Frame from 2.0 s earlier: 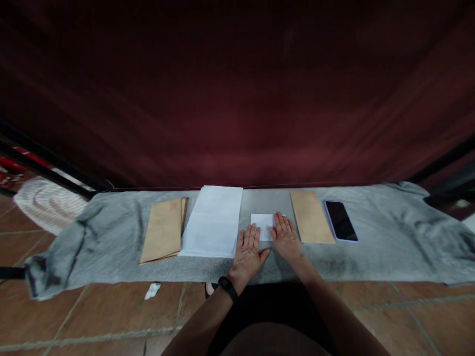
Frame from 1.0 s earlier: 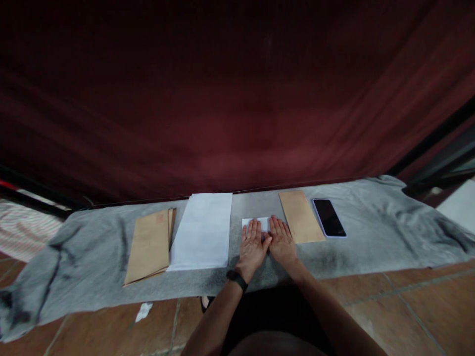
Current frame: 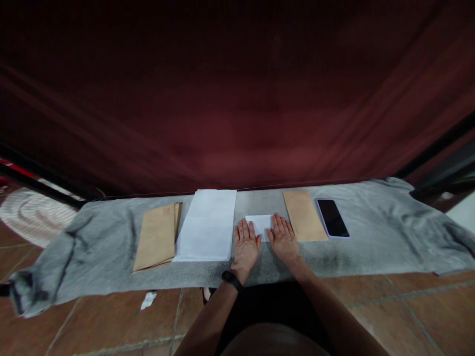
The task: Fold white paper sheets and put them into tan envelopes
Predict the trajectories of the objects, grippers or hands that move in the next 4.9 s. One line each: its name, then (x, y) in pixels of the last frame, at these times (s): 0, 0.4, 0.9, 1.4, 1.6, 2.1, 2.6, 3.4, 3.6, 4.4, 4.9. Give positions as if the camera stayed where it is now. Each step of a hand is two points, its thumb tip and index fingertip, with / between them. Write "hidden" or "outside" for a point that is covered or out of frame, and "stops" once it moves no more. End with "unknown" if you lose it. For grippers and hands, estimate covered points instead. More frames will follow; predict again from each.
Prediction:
left hand: (258, 237)/(251, 223) (258, 237)/(253, 224) (254, 236)/(253, 222) (249, 234)/(246, 216) (250, 236)/(245, 219) (250, 236)/(242, 220) (248, 228)/(250, 226) (253, 236)/(253, 240) (251, 238)/(251, 240) (264, 247)/(262, 233) (271, 254)/(263, 234)
right hand: (269, 232)/(274, 217) (269, 232)/(274, 217) (269, 232)/(274, 217) (270, 232)/(273, 218) (271, 233)/(272, 220) (266, 248)/(264, 230) (274, 235)/(266, 231) (274, 224)/(267, 215) (271, 230)/(265, 220) (264, 249)/(259, 234) (266, 251)/(260, 233)

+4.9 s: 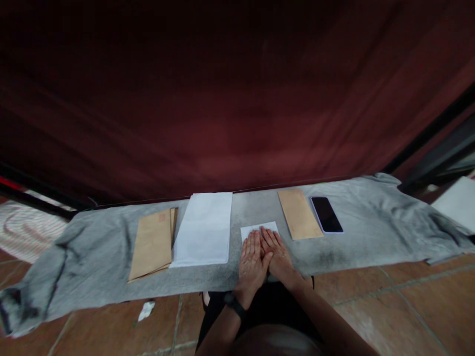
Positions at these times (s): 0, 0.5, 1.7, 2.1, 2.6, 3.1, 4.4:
left hand: (269, 254)/(260, 234) (266, 256)/(258, 236) (253, 256)/(249, 238) (254, 255)/(249, 238) (262, 249)/(257, 233) (269, 245)/(259, 229) (253, 245)/(251, 230)

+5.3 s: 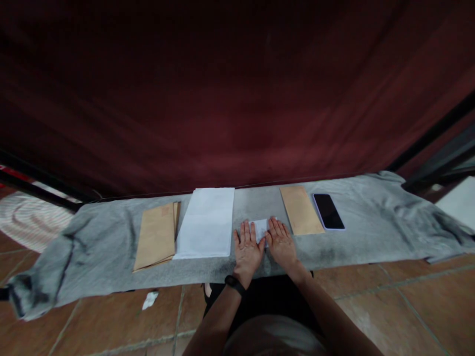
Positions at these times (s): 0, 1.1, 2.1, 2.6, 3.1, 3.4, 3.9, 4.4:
left hand: (263, 239)/(253, 224) (277, 245)/(271, 225) (264, 252)/(253, 233) (259, 253)/(249, 235) (253, 254)/(249, 236) (253, 253)/(251, 236) (253, 253)/(247, 236) (263, 257)/(262, 238)
right hand: (268, 235)/(269, 222) (273, 240)/(270, 223) (270, 236)/(272, 221) (270, 235)/(272, 221) (260, 252)/(257, 236) (260, 257)/(259, 241) (273, 253)/(275, 236) (271, 252)/(270, 236)

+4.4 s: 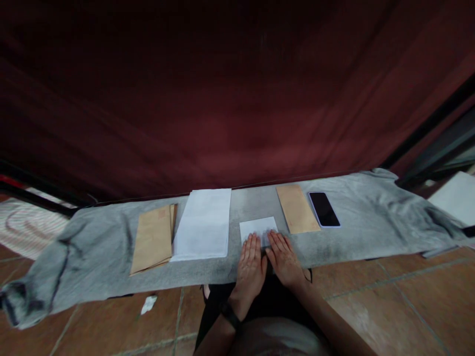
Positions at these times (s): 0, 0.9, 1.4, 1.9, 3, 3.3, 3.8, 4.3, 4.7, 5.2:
left hand: (260, 257)/(258, 238) (254, 255)/(250, 237) (258, 248)/(258, 229) (251, 247)/(245, 230) (254, 241)/(248, 226) (251, 240)/(246, 226) (258, 236)/(257, 223) (259, 237)/(254, 223) (260, 237)/(250, 223) (261, 238)/(248, 223)
right hand: (267, 252)/(267, 236) (272, 251)/(273, 234) (263, 243)/(262, 230) (271, 242)/(273, 227) (266, 235)/(268, 222) (268, 234)/(270, 222) (261, 233)/(258, 223) (263, 233)/(263, 221) (267, 232)/(268, 219) (267, 232)/(271, 219)

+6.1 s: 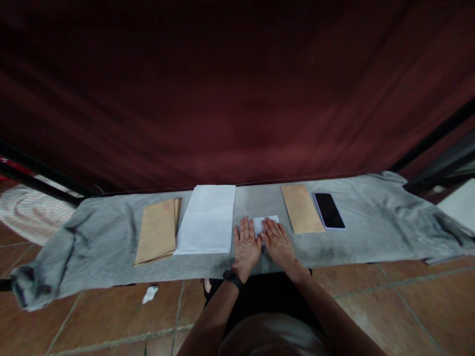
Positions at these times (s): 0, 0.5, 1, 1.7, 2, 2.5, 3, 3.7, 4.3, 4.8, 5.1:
left hand: (258, 237)/(252, 221) (254, 238)/(247, 223) (265, 251)/(261, 233) (256, 254)/(252, 236) (255, 241)/(253, 225) (250, 223)/(255, 222) (254, 244)/(264, 239) (263, 259)/(264, 239) (269, 264)/(258, 241) (266, 263)/(257, 240) (262, 261)/(258, 239)
right hand: (264, 236)/(263, 223) (271, 236)/(274, 221) (271, 236)/(275, 221) (271, 248)/(272, 231) (274, 248)/(276, 231) (277, 247)/(277, 230) (283, 247)/(282, 230) (269, 256)/(264, 240) (277, 256)/(276, 237) (275, 253)/(274, 235) (264, 256)/(261, 239)

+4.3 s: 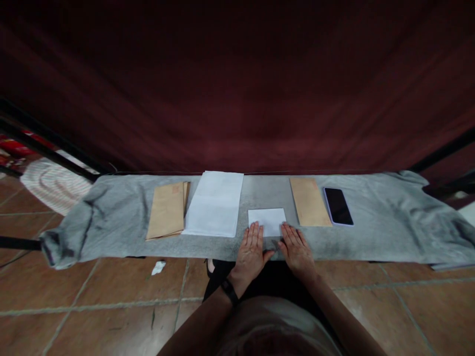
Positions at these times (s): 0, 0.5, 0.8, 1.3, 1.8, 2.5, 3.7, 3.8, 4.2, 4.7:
left hand: (272, 251)/(263, 228) (269, 250)/(262, 228) (265, 248)/(263, 227) (261, 244)/(255, 226) (268, 237)/(269, 220) (261, 235)/(260, 217) (260, 229)/(259, 212) (258, 229)/(256, 212) (260, 228)/(258, 212) (266, 226)/(265, 212)
right hand: (280, 245)/(281, 227) (279, 242)/(280, 224) (268, 244)/(266, 227) (278, 242)/(279, 225) (277, 239)/(277, 224) (273, 233)/(274, 217) (273, 226)/(274, 212) (275, 226)/(277, 212) (276, 225)/(278, 212) (269, 224)/(269, 212)

